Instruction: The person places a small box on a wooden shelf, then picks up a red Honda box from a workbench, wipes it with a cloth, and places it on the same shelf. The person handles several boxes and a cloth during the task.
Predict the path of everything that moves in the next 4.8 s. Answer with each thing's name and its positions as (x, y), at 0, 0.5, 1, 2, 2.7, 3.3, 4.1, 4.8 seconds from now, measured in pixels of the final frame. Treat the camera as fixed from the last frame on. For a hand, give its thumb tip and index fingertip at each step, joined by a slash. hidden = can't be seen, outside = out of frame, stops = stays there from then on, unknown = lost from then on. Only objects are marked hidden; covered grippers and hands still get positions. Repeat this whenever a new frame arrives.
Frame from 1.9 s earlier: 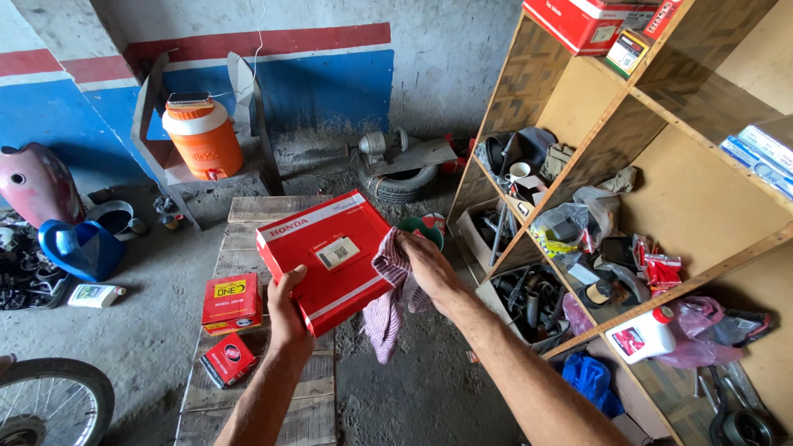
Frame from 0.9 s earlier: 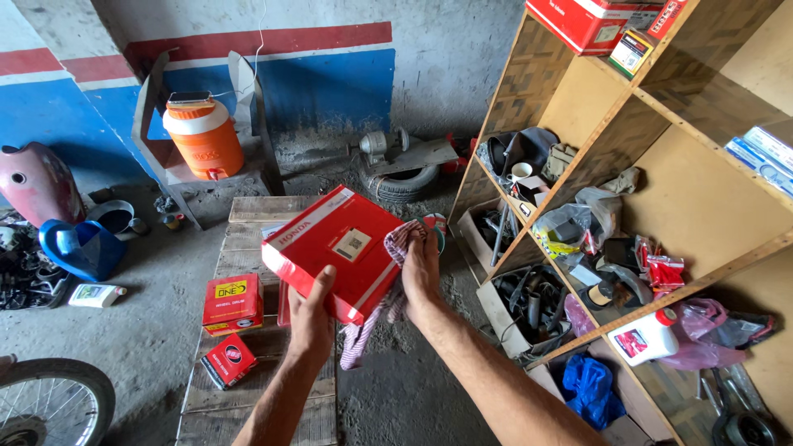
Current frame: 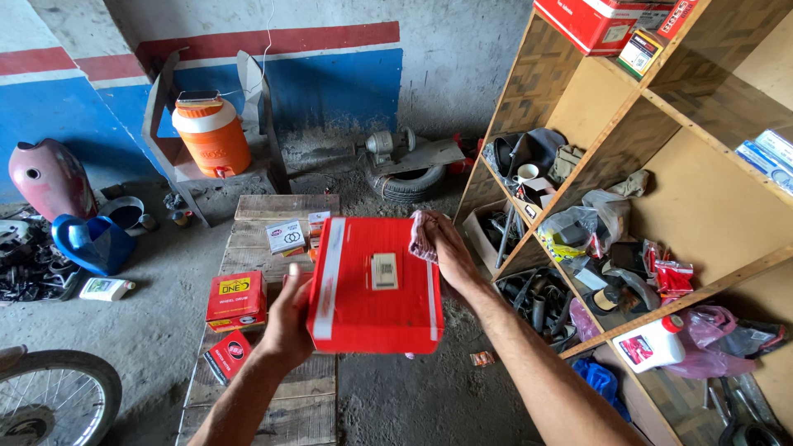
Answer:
flat red Honda box: (375, 284) (383, 293) (379, 287) (388, 293) (337, 288) (315, 296) (295, 289) (284, 272)
pink striped cloth: (421, 237) (412, 228) (407, 225) (417, 227) (377, 241) (340, 229) (339, 254) (346, 255)
left hand: (290, 269)/(340, 276) (333, 285)/(354, 283) (331, 285)/(343, 274) (341, 295)/(346, 281) (287, 295)/(301, 280) (264, 302)/(279, 289) (246, 298)/(258, 287) (240, 287)/(261, 275)
right hand: (435, 227)/(424, 214) (424, 214)/(405, 205) (424, 216)/(409, 199) (436, 217)/(418, 211) (388, 235)/(381, 216) (345, 214)/(340, 205) (347, 243)/(342, 233) (359, 248)/(351, 238)

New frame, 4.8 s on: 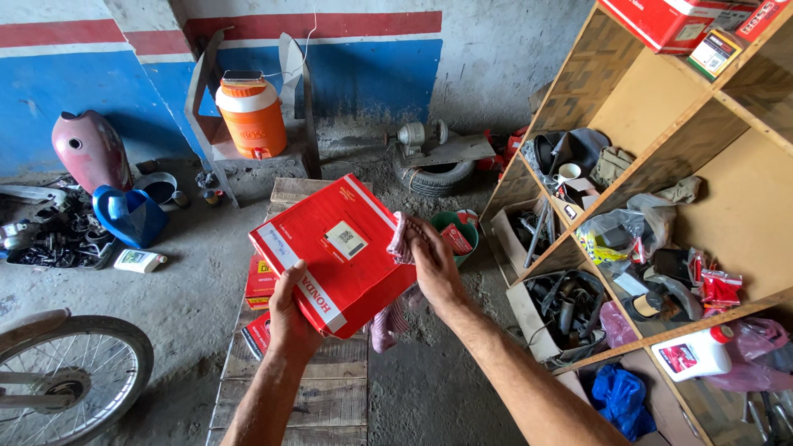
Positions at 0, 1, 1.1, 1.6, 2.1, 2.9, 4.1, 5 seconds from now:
flat red Honda box: (337, 255) (361, 283) (362, 278) (353, 273) (335, 265) (326, 265) (313, 255) (341, 260)
pink striped cloth: (399, 243) (418, 219) (422, 219) (409, 231) (389, 248) (376, 243) (382, 285) (398, 258)
left hand: (297, 267)/(312, 256) (318, 278)/(328, 272) (318, 275)/(327, 271) (309, 277)/(316, 272) (296, 273)/(300, 268) (289, 275)/(291, 267) (284, 270)/(285, 266) (295, 272)/(298, 264)
right hand: (414, 237)/(403, 226) (433, 210)/(425, 218) (437, 229)/(433, 223) (419, 229)/(413, 223) (410, 248)/(397, 224) (395, 247)/(387, 223) (401, 251)/(399, 248) (385, 264)/(385, 245)

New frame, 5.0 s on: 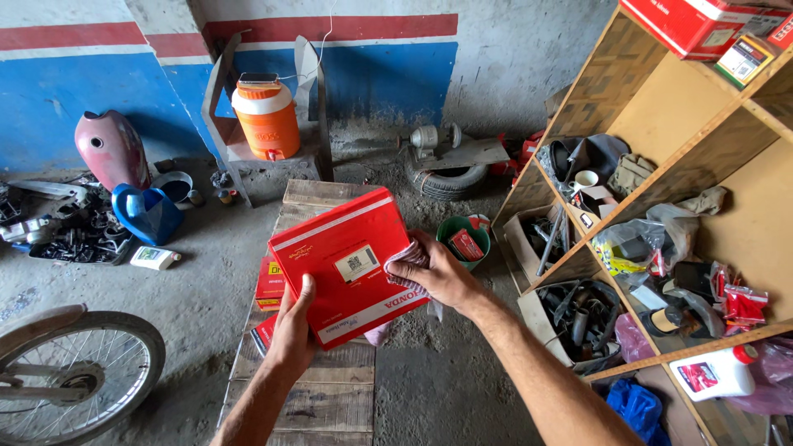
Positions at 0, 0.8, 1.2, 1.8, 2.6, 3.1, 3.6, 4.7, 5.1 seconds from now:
flat red Honda box: (349, 266) (348, 272) (359, 279) (363, 286) (381, 265) (402, 224) (408, 222) (366, 253) (362, 256)
pink striped cloth: (406, 266) (391, 306) (400, 233) (413, 235) (440, 224) (461, 178) (457, 168) (408, 197) (395, 204)
left hand: (304, 277)/(307, 269) (304, 268)/(351, 274) (311, 276)/(329, 257) (309, 300)/(315, 257) (325, 277)/(312, 234) (323, 229)/(358, 216) (338, 239)/(366, 218) (313, 263)/(324, 243) (316, 265)/(323, 245)
right hand: (394, 272)/(394, 252) (407, 283)/(416, 227) (417, 273)/(422, 215) (440, 271)/(421, 231) (425, 237)/(410, 227) (447, 196)/(432, 186) (450, 187)/(433, 176) (405, 217)/(401, 196) (407, 230)/(395, 223)

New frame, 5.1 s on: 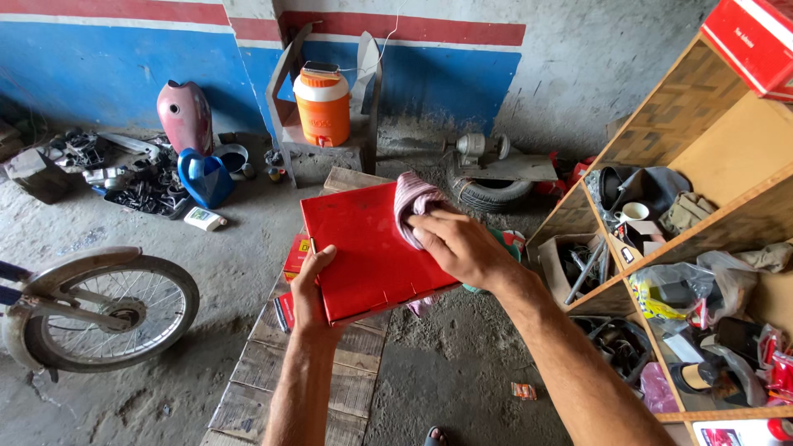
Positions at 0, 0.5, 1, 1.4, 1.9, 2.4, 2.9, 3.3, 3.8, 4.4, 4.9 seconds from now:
pink striped cloth: (415, 206) (408, 225) (376, 210) (359, 210) (356, 244) (347, 203) (354, 232) (363, 220) (390, 194) (399, 196) (345, 219)
left hand: (329, 251)/(340, 233) (334, 248)/(341, 227) (344, 251)/(350, 230) (322, 239)/(350, 228) (306, 237)/(345, 230) (330, 232)/(363, 227) (309, 232)/(340, 219) (335, 237)/(348, 225) (335, 244)/(346, 233) (332, 247)/(349, 240) (304, 239)/(351, 222)
right hand: (421, 232)/(413, 224) (390, 275)/(377, 244) (384, 215)/(374, 191) (370, 218)/(364, 206) (345, 263)/(333, 235) (346, 200)/(338, 181) (335, 248)/(325, 226) (378, 227)/(367, 199) (409, 195)/(413, 166) (424, 204)/(424, 178) (364, 217)/(340, 186)

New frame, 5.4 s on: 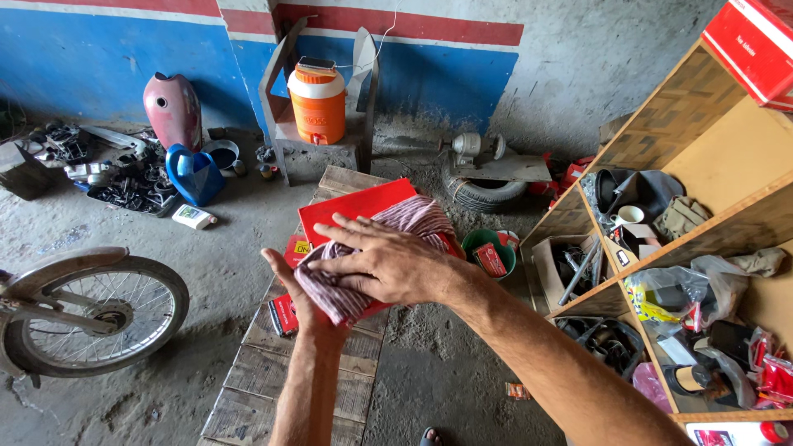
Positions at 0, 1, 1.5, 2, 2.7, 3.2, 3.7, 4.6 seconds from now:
flat red Honda box: (374, 242) (335, 238) (313, 250) (304, 274) (269, 301) (277, 297) (319, 276) (382, 236)
pink striped cloth: (353, 266) (390, 271) (397, 266) (368, 239) (325, 248) hidden hidden (353, 304)
left hand: (263, 259)/(340, 231) (292, 248)/(309, 238) (266, 264)/(277, 259) (247, 288)/(266, 276) (211, 321)/(223, 304) (220, 312)/(233, 296) (275, 280)/(282, 269) (362, 239)/(344, 229)
right hand: (340, 289)/(315, 272) (402, 262)/(383, 261) (410, 255)/(392, 238) (395, 232)/(373, 215) (340, 257)/(344, 239) (334, 246)/(318, 257) (358, 248)/(364, 233) (429, 226)/(429, 210)

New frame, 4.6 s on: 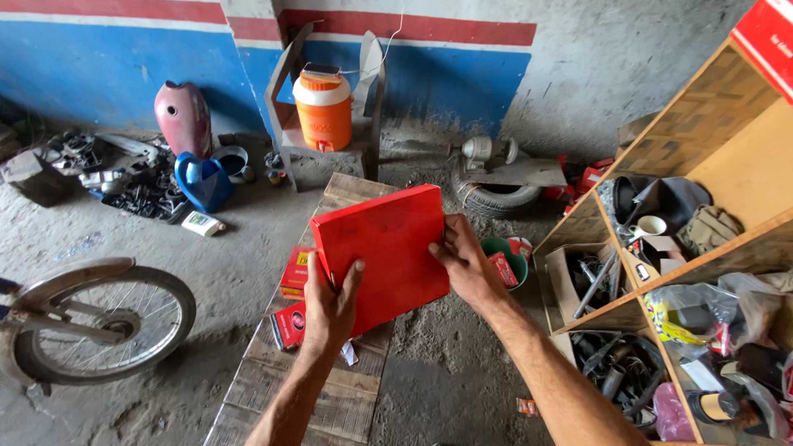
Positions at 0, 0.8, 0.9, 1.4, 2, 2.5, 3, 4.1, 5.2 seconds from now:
flat red Honda box: (382, 256) (407, 218) (401, 209) (380, 195) (352, 210) (369, 240) (402, 251) (475, 265) (525, 249)
left hand: (359, 262)/(342, 250) (381, 229)/(350, 215) (373, 219)/(347, 202) (332, 205)/(339, 194) (261, 228)/(316, 205) (309, 241)/(312, 235) (333, 234)/(312, 208) (416, 237)/(416, 214) (437, 213)/(462, 209)
right hand: (432, 245)/(432, 228) (457, 219)/(471, 198) (453, 212)/(470, 189) (441, 205)/(459, 182) (422, 209)/(426, 178) (459, 208)/(431, 188) (480, 234)/(465, 176) (548, 267)/(529, 230) (624, 260)/(609, 243)

